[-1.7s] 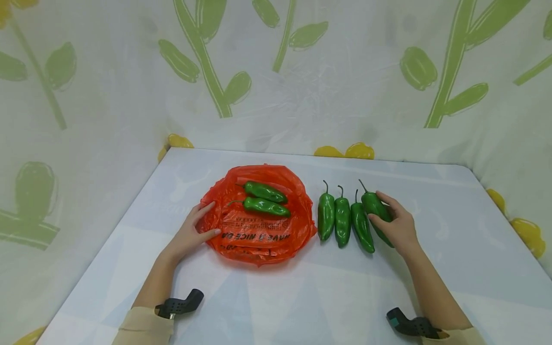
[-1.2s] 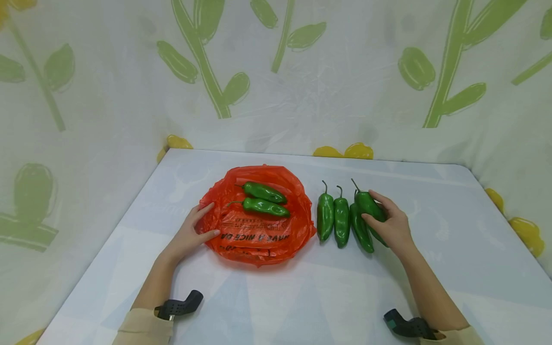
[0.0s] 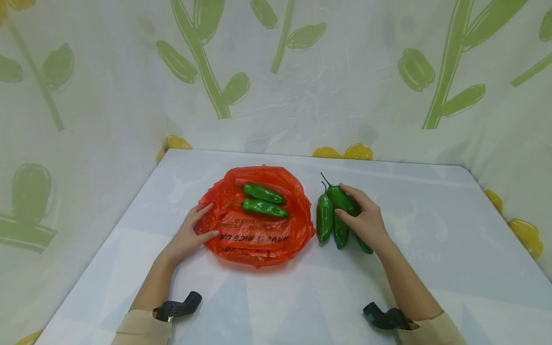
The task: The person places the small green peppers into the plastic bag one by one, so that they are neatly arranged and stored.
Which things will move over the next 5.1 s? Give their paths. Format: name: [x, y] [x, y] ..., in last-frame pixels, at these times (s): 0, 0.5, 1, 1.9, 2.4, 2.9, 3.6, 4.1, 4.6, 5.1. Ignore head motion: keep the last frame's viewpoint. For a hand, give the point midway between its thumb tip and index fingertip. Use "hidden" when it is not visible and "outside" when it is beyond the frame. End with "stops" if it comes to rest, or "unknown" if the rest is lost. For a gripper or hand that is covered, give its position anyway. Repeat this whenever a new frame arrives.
green pepper: [344, 204] [324, 201] [304, 201] [276, 209] [262, 214] [259, 221] stops
right hand: [337, 198] [318, 197] [296, 199] [267, 207] [258, 214] [252, 222] [251, 222] [253, 220] [257, 215] [264, 211]

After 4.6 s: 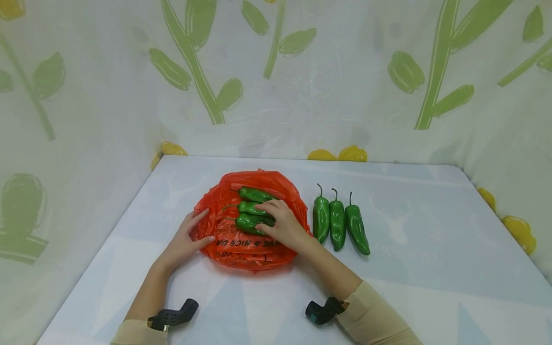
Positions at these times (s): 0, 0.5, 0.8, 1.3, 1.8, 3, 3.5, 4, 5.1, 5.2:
right hand: [253, 219] [260, 215] [266, 214] [277, 216] [289, 215] [328, 214] [342, 214] [349, 213] [353, 214] [354, 213]

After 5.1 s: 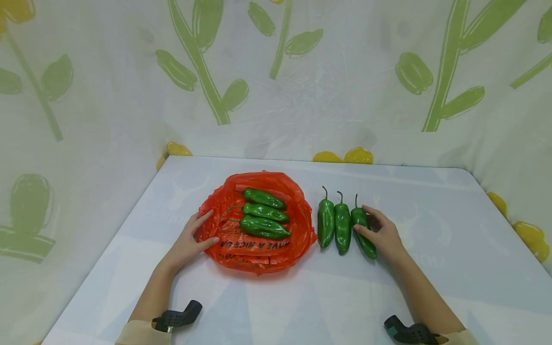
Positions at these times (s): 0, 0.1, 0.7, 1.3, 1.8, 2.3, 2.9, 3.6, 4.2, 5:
green pepper: [363, 231] [364, 231] [370, 228] [370, 225] [369, 221] [362, 217] [349, 211] [329, 209] [310, 208] [282, 208]
right hand: [358, 217] [359, 216] [366, 215] [367, 212] [365, 208] [356, 205] [344, 199] [321, 199] [302, 200] [274, 205]

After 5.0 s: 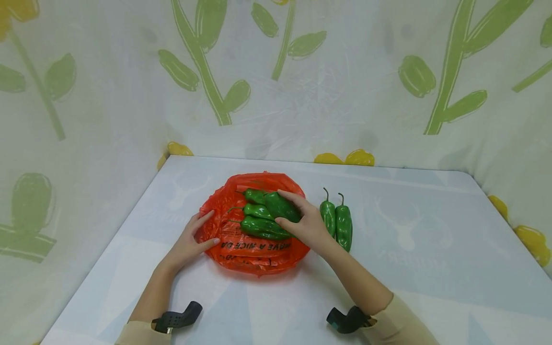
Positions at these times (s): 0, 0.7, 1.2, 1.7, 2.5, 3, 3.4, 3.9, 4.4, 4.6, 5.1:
green pepper: [284, 209] [261, 226] [261, 235] [259, 242] stops
right hand: [275, 207] [254, 224] [251, 236] [251, 244] [250, 241] [251, 236] [255, 230] [265, 225] [281, 220] [289, 217] [313, 212]

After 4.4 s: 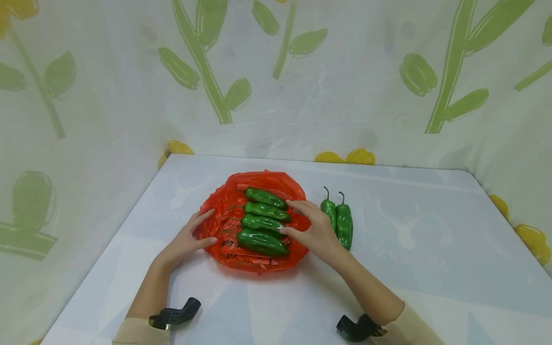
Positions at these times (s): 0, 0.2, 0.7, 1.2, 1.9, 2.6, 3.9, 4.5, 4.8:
green pepper: [344, 226] [344, 226] [344, 226] [344, 226] [344, 226] [344, 227] [353, 218] [355, 214] [356, 211]
right hand: [282, 218] [290, 216] [314, 211] [332, 209] [338, 210] [337, 216] [345, 215] [347, 212] [347, 209]

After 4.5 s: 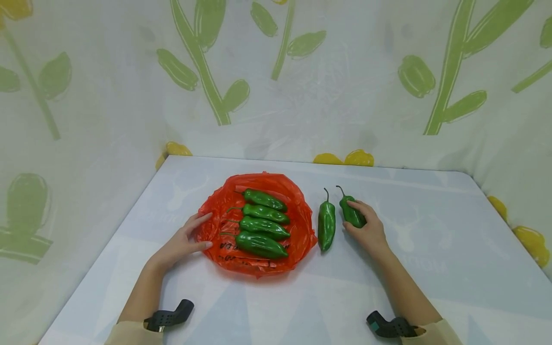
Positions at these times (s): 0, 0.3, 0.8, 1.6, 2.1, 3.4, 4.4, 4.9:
green pepper: [354, 216] [355, 213] [354, 208] [337, 199] [319, 195] [264, 202] stops
right hand: [346, 214] [346, 211] [345, 206] [328, 197] [310, 193] [258, 204] stops

